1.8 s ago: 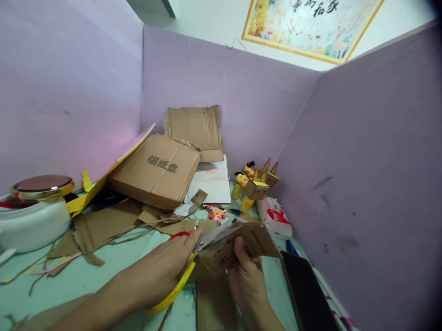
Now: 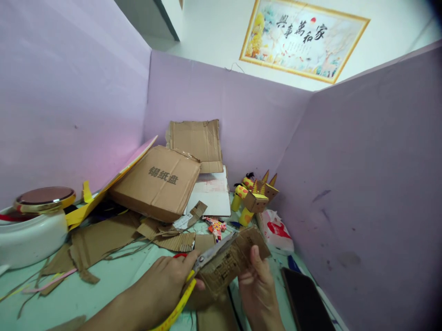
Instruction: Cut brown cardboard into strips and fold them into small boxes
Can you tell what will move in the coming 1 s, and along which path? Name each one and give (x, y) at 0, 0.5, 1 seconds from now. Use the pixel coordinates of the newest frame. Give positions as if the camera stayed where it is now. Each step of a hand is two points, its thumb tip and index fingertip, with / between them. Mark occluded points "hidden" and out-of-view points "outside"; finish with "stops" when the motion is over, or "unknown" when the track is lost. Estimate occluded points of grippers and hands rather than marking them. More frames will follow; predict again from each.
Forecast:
left hand: (197, 282)/(205, 259) (203, 299)/(208, 264) (218, 288)/(203, 270)

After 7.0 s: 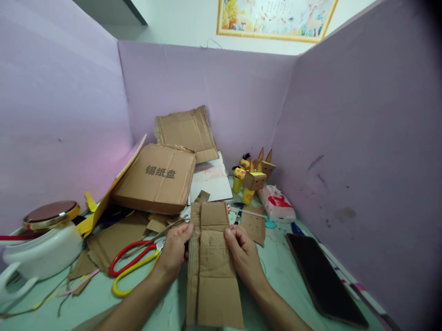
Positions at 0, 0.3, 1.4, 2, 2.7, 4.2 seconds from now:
creased brown cardboard strip with print: (215, 257) (210, 260) (221, 276) (215, 274) (214, 272) (232, 243)
left hand: (199, 224)/(199, 236) (204, 226)/(209, 235) (218, 242)/(219, 257) (208, 236)/(208, 239) (209, 235)/(209, 238) (230, 269)/(227, 246)
right hand: (227, 229)/(230, 244) (223, 234)/(226, 249) (228, 229)/(217, 236) (223, 235)/(216, 237) (227, 235)/(215, 240) (240, 220)/(238, 215)

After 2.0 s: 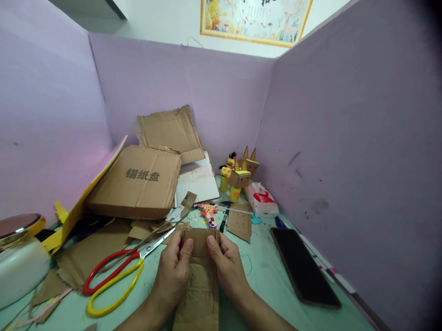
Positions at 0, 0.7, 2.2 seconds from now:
creased brown cardboard strip with print: (200, 278) (198, 276) (217, 244)
left hand: (192, 239)/(193, 243) (193, 239)/(194, 241) (215, 271)/(213, 248)
right hand: (208, 237)/(201, 240) (211, 236)/(200, 243) (225, 220)/(223, 215)

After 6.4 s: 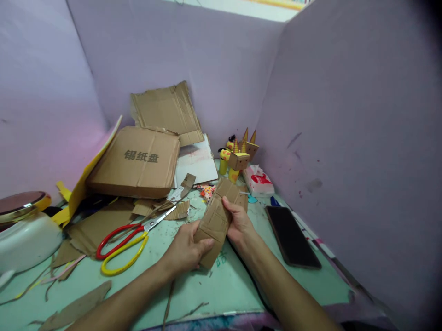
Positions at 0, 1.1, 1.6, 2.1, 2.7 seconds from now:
scissors with red and yellow handles: (148, 226) (148, 226) (146, 227) (149, 211) (147, 199)
left hand: (217, 241)/(214, 235) (207, 229)/(207, 219) (131, 239)/(139, 230) (142, 226)/(147, 211) (160, 209)/(159, 211)
right hand: (221, 197)/(221, 197) (232, 190)/(231, 188) (239, 189)/(235, 189) stops

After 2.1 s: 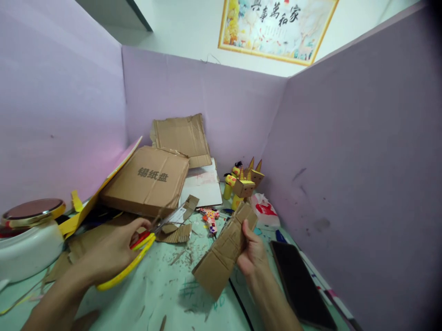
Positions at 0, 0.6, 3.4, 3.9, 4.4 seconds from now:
scissors with red and yellow handles: (153, 231) (154, 218) (216, 241) (213, 240) (214, 229)
creased brown cardboard strip with print: (225, 250) (224, 250) (234, 237) (230, 244) (227, 252)
left hand: (144, 247)/(151, 231) (164, 231)/(162, 232) (201, 257)/(211, 233) (204, 255)/(214, 246) (202, 245)/(210, 234)
right hand: (243, 218)/(239, 217) (243, 219)/(240, 216) (244, 227)/(243, 213) (241, 226)/(238, 213) (236, 230)/(237, 215)

